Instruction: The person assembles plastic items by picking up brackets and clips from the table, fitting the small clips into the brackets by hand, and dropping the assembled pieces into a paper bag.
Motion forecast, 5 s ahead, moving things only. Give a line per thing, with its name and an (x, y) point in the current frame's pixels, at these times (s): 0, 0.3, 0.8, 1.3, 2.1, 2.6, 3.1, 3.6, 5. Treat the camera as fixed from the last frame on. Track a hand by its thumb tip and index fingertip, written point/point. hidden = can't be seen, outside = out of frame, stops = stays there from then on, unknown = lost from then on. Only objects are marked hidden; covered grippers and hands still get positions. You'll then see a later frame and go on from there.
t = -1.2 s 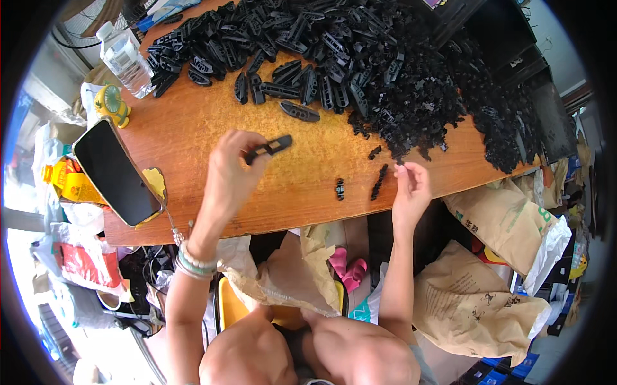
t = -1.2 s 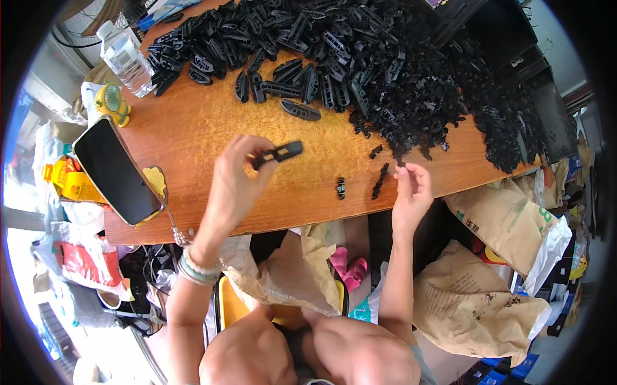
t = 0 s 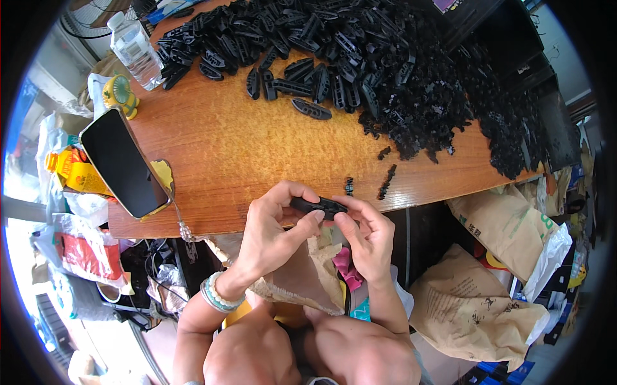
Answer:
black plastic bracket: (318, 206) (304, 237) hidden hidden hidden hidden hidden hidden hidden
black plastic bracket: (311, 109) (311, 109) (319, 129) (317, 188) (318, 243) hidden hidden hidden hidden
black plastic bracket: (254, 83) (254, 83) (254, 83) (254, 83) (254, 83) (273, 124) (270, 144) (313, 196) hidden
black plastic bracket: (268, 85) (268, 85) (268, 85) (268, 85) (268, 85) (268, 85) (268, 85) (268, 85) (316, 166)
small black clip: (384, 153) (384, 153) (382, 152) (325, 190) hidden hidden hidden hidden hidden
small black clip: (349, 186) (349, 186) (349, 186) (349, 186) (349, 186) (342, 184) (335, 183) (326, 194) hidden
left hand: (317, 214)/(311, 199) (309, 176)/(304, 155) (309, 136)/(312, 120) (318, 197)/(322, 176) (305, 145)/(301, 118) (259, 141)/(267, 120) (264, 153)/(262, 139) (314, 208)/(318, 186) (296, 177)/(297, 160)
right hand: (333, 217)/(335, 200) (327, 230)/(328, 213) (393, 155)/(393, 146) (341, 193)/(341, 186) (334, 230)/(329, 216) (342, 182)/(345, 176) (348, 187)/(347, 176) (336, 201)/(338, 188) (371, 180)/(375, 174)

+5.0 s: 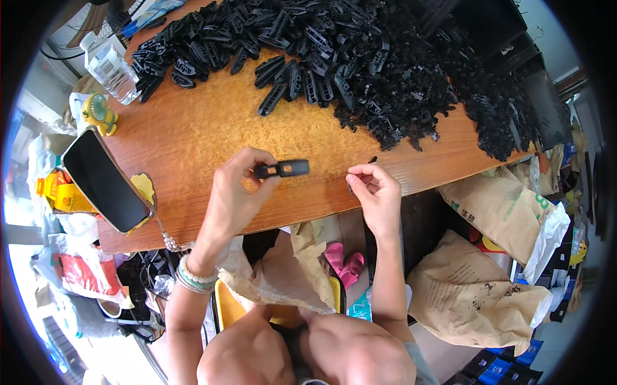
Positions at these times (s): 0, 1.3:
black plastic bracket: (282, 168) (293, 212)
small black clip: (351, 183) (305, 208)
left hand: (270, 179)/(269, 162) (296, 217)/(289, 204)
right hand: (349, 175)/(353, 168) (323, 217)/(324, 209)

